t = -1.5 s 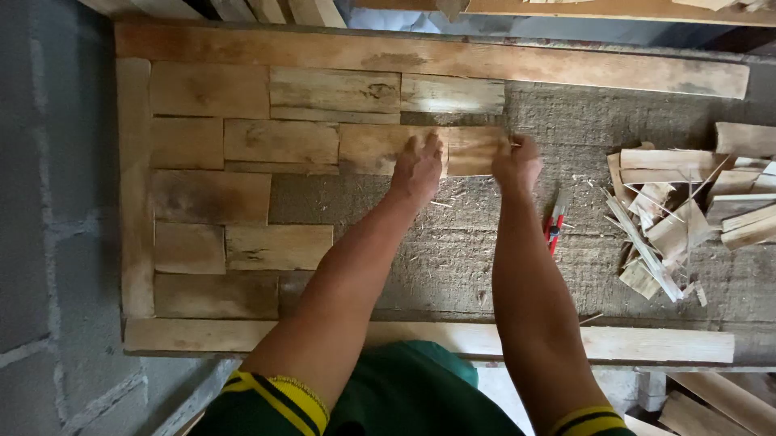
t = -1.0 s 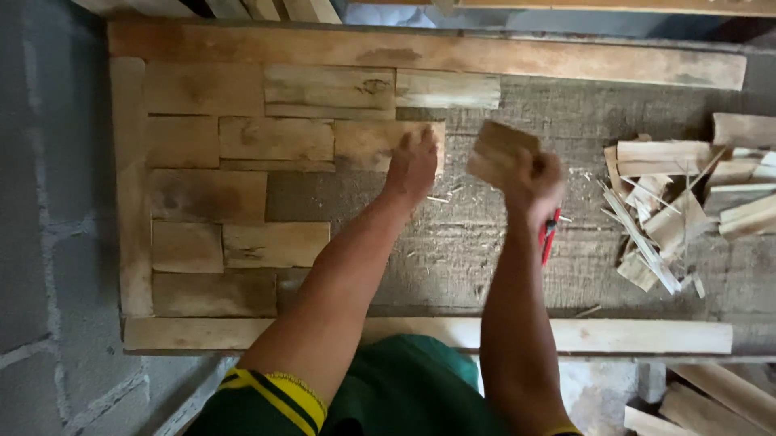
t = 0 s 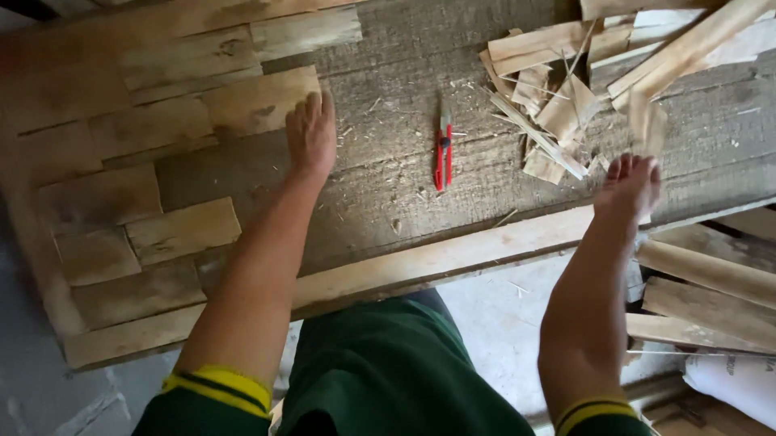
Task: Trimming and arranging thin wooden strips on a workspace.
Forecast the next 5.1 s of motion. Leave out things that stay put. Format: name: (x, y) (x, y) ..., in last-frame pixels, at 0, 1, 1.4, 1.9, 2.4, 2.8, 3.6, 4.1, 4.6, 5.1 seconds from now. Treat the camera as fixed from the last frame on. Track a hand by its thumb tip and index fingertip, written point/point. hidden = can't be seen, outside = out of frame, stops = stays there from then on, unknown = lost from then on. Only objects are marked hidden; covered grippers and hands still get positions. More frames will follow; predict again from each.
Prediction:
short rectangular wood veneer piece: (646, 121) (624, 123) stops
long thin wooden strip: (537, 136) (565, 119) (415, 164) (348, 181) (350, 176) (356, 175) (306, 96) (302, 55) (302, 52) (298, 48)
left hand: (324, 116)/(323, 91) (388, 236)/(374, 201) (398, 193)/(401, 185) (355, 172)/(365, 174) (362, 173)/(366, 172) (338, 175)/(339, 176) (294, 114)/(291, 100) (275, 113)/(264, 105) (296, 130)/(288, 123) (299, 122)/(287, 108)
right hand: (643, 162)/(641, 158) (578, 171)/(572, 174) (479, 191)/(477, 179) (501, 189)/(500, 184) (437, 167)/(432, 168) (439, 157)/(435, 156) (402, 87)/(405, 84) (387, 43)/(384, 47) (382, 39)/(381, 41) (376, 36)/(376, 39)

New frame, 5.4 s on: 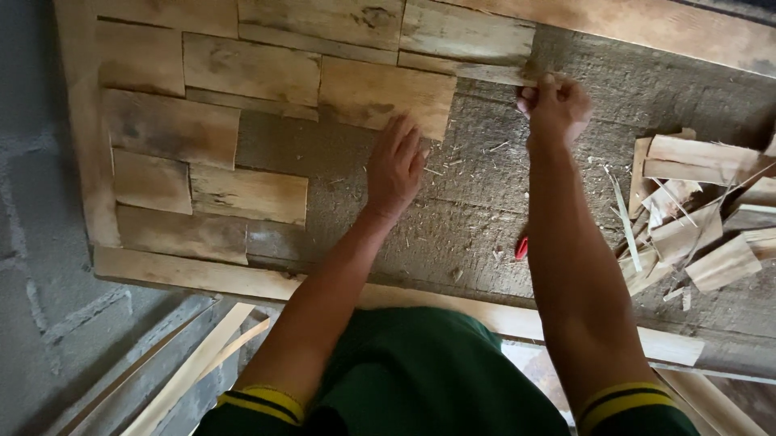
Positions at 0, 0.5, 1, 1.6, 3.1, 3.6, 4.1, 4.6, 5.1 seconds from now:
long thin wooden strip: (468, 69) (467, 70) (465, 69) (462, 72) (472, 88) stops
red utility knife: (521, 247) (521, 247) (521, 247) (521, 247) (559, 207) (518, 131) (517, 133) stops
left hand: (425, 149)/(417, 126) (432, 142)/(426, 119) (472, 132)/(490, 92) (472, 124)/(494, 90) (490, 125)/(491, 104) (486, 129)/(488, 100) (495, 133)/(498, 100) (491, 136)/(494, 101) (493, 130)/(501, 98)
right hand: (548, 77)/(545, 77) (547, 77)/(543, 78) (545, 78)/(543, 80) (541, 79)/(538, 82) (539, 221)/(554, 219) (512, 148)/(528, 120) (502, 151)/(530, 122) (501, 152)/(529, 120) (494, 151)/(528, 119)

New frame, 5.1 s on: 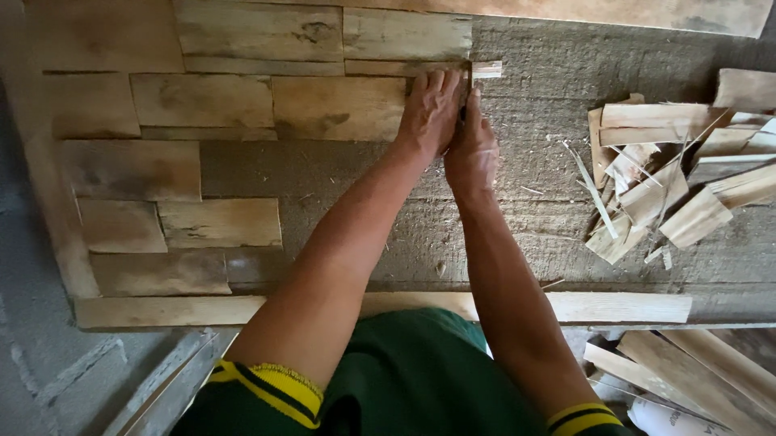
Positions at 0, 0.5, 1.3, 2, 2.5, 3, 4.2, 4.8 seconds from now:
long thin wooden strip: (421, 68) (419, 64) (424, 56) (421, 57) (420, 54) (417, 53) (407, 49) (449, 75)
red utility knife: (467, 104) (464, 103) (466, 106) (470, 94) (467, 91) (464, 97) (530, 169) (579, 208)
left hand: (451, 106)/(452, 73) (454, 107)/(447, 80) (455, 98)/(452, 72) (451, 103)/(450, 66) (457, 104)/(456, 64) (452, 106)/(456, 71) (450, 61)/(448, 59) (476, 83)/(475, 75)
right hand: (455, 126)/(481, 88) (455, 133)/(476, 90) (455, 142)/(472, 105) (458, 120)/(485, 83) (460, 109)/(477, 74) (462, 137)/(471, 88) (524, 183)/(538, 154) (566, 224)/(591, 204)

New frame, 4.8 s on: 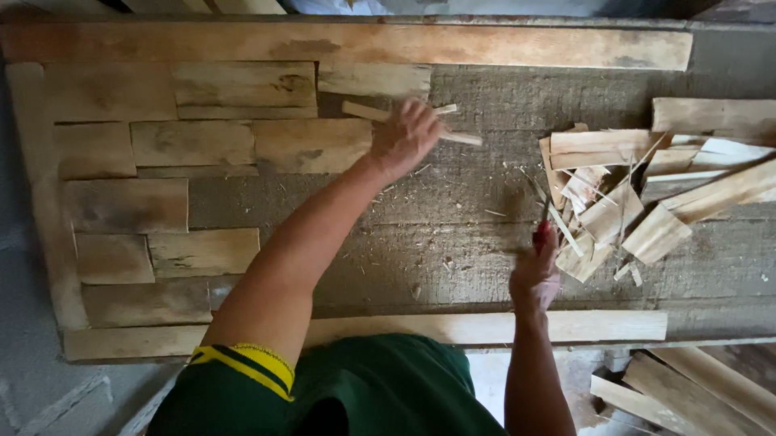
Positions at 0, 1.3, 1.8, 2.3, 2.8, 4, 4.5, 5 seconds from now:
long thin wooden strip: (410, 124) (412, 194) (409, 191) (415, 187) (404, 211) (413, 234) (405, 237) (396, 241)
red utility knife: (542, 233) (473, 223) (467, 234) (533, 231) (537, 237) hidden hidden hidden
pale rectangular wood veneer panel: (373, 80) (373, 80) (373, 80) (373, 80) (373, 80) (373, 80) (373, 80) (365, 49)
small wood offcut: (445, 109) (445, 109) (445, 109) (445, 109) (445, 109) (445, 109) (443, 129) (453, 136)
left hand: (433, 128)/(431, 122) (447, 205)/(456, 187) (444, 205)/(445, 192) (450, 191)/(452, 182) (461, 227)/(465, 214) (417, 233)/(415, 218) (419, 225)/(412, 203) (319, 76)/(292, 38)
right hand: (533, 249)/(553, 229) (475, 245)/(480, 215) (470, 256)/(475, 225) (530, 242)/(545, 239) (485, 212)/(474, 216) (464, 107)/(458, 92) (450, 122)/(439, 115) (436, 61)/(446, 55)

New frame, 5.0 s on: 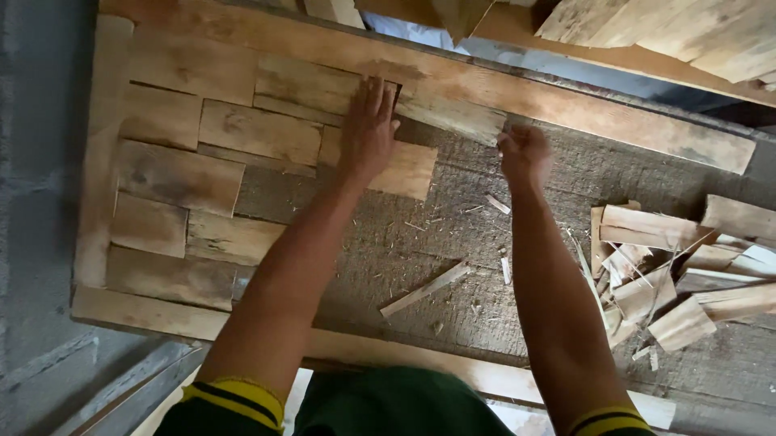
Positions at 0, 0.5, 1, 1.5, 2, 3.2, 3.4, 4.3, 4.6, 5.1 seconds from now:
left hand: (398, 122)/(387, 84) (390, 117)/(384, 84) (384, 119)/(381, 89) (388, 118)/(381, 88) (380, 120)/(376, 89) (376, 124)/(387, 94) (381, 112)/(390, 96) (378, 121)/(387, 94) (381, 115)/(388, 95) (375, 109)/(383, 81)
right hand: (503, 136)/(512, 134) (499, 134)/(507, 131) (499, 138)/(505, 135) (501, 137)/(504, 133) (503, 144)/(505, 139) (503, 133)/(506, 123) (500, 132)/(504, 125) (491, 133)/(497, 131) (492, 132)/(497, 128) (440, 250)/(431, 251)

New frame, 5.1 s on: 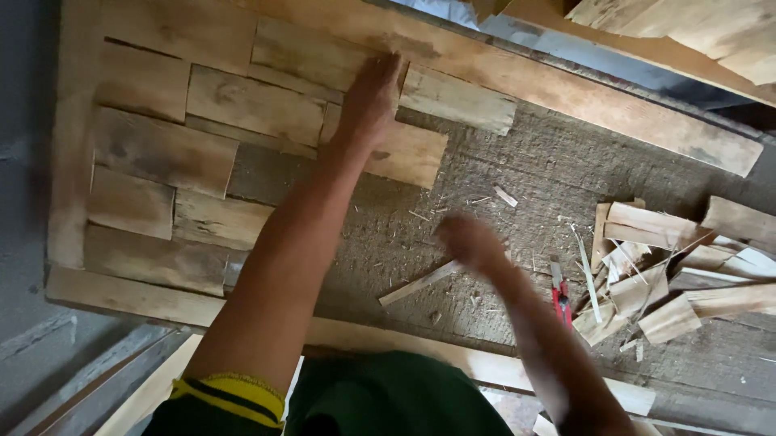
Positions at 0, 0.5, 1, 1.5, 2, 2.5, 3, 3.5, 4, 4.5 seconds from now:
long thin wooden strip: (421, 282) (459, 246) (510, 198) (489, 159) (477, 147) (467, 131) (464, 129) (455, 133) (453, 137) (451, 138)
left hand: (384, 83)/(395, 53) (386, 91)/(394, 62) (411, 65)/(406, 37) (425, 123)/(422, 128) (417, 130)/(414, 126) (406, 118)/(408, 112) (388, 115)/(391, 112) (380, 156)/(390, 128) (385, 154)/(393, 125) (388, 147)/(395, 124)
right hand: (444, 239)/(434, 240) (423, 295)/(404, 283) (520, 193)/(520, 189) (521, 167)/(512, 168) (529, 165)/(526, 164) (528, 152)/(531, 149) (526, 147)/(527, 148) (510, 150)/(511, 151) (505, 151)/(504, 153) (501, 155)/(502, 157)

